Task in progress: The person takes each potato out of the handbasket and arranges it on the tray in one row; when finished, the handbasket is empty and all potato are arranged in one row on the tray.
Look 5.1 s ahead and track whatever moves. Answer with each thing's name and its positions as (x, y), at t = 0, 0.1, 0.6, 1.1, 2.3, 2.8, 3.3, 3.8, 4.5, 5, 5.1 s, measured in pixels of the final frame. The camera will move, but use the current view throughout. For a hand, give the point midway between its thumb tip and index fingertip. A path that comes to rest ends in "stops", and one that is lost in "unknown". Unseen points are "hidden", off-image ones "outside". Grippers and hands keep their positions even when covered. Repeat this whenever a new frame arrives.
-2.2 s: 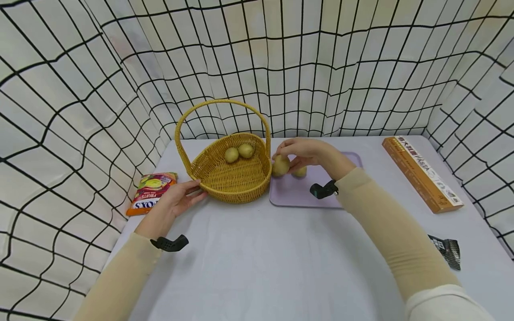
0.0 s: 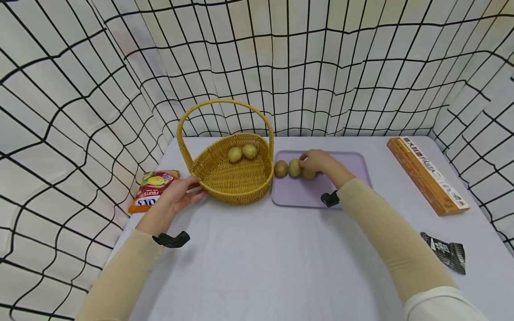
yellow-brown potato: (249, 152) (249, 152) (249, 152) (249, 152) hidden hidden hidden (245, 157) (244, 162) (245, 167) (245, 166)
right hand: (290, 161) (291, 161) (291, 156) (268, 154) (226, 146) (230, 146) (234, 146) (237, 153) (237, 154) (236, 159) (235, 161)

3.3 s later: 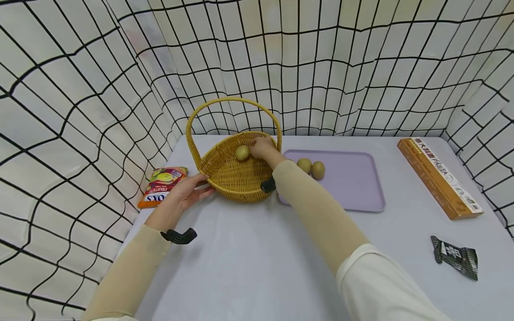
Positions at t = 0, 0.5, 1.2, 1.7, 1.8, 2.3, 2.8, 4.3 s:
yellow-brown potato: hidden (253, 155) (251, 160) (252, 165) (252, 165) (247, 167) (246, 166) (309, 169)
right hand: (241, 145) (245, 152) (245, 153) (244, 158) (243, 160) (235, 162) (235, 162) (299, 169)

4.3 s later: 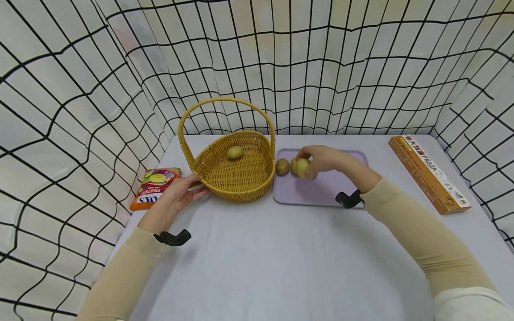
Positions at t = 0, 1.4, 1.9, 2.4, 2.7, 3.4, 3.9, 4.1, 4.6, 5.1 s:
yellow-brown potato: (303, 168) (324, 169) stops
right hand: (293, 168) (315, 167) (315, 164) (314, 163) (316, 163) (320, 151) (285, 156) (266, 161) (231, 151) (223, 136)

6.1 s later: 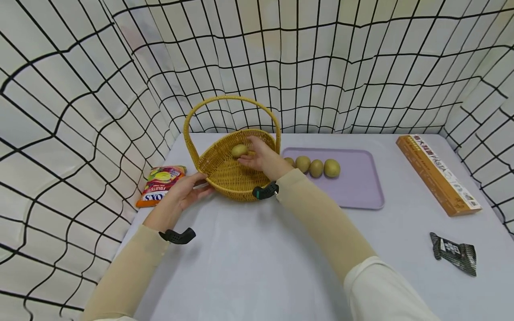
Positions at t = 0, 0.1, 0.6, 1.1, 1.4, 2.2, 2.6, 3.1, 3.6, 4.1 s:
yellow-brown potato: (239, 151) (240, 150) (239, 150) (239, 150) (236, 152) (234, 156) (236, 155) (236, 153) (234, 153) (254, 158)
right hand: (239, 144) (239, 144) (239, 144) (234, 148) (236, 151) (226, 149) (226, 150) (225, 150) (225, 147) (244, 152)

